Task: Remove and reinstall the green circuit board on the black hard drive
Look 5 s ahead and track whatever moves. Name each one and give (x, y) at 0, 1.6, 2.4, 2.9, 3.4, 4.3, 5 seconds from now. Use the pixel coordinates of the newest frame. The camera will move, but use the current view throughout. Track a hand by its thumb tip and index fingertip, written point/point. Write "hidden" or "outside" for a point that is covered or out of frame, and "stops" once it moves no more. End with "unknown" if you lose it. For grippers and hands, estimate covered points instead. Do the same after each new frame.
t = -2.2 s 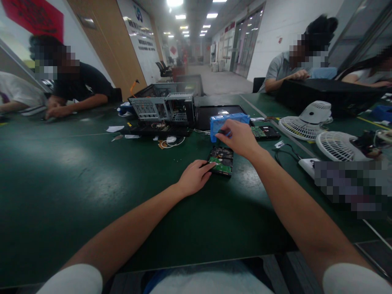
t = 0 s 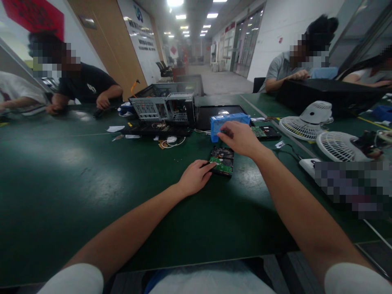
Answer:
blue plastic bin: (229, 124) (192, 107) (176, 120) stops
dark green-handled screwdriver: (222, 139) (225, 143) (225, 143) (224, 140) (215, 135) (223, 139) (223, 143)
left hand: (211, 173)/(217, 162) (178, 118)/(172, 118) (160, 116)/(155, 123) (205, 157)/(207, 157) (215, 178)/(220, 167) (215, 177)/(220, 169) (215, 181)/(221, 172)
right hand: (219, 135)/(221, 133) (226, 146)/(225, 139) (226, 145)/(224, 139) (223, 141)/(222, 135) (214, 138)/(212, 130) (221, 139)/(222, 130) (223, 146)/(224, 134)

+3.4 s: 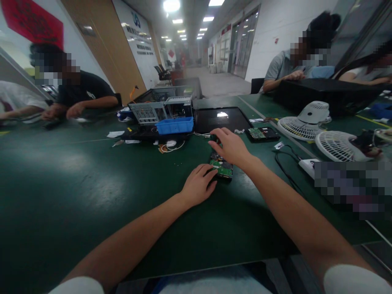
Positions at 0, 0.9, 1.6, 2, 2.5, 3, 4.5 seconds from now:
dark green-handled screwdriver: (214, 139) (222, 143) (222, 147) stops
right hand: (212, 142)/(211, 134) (220, 142)/(221, 134) (222, 150)/(222, 138) (222, 150)/(227, 139) (225, 151)/(227, 139) stops

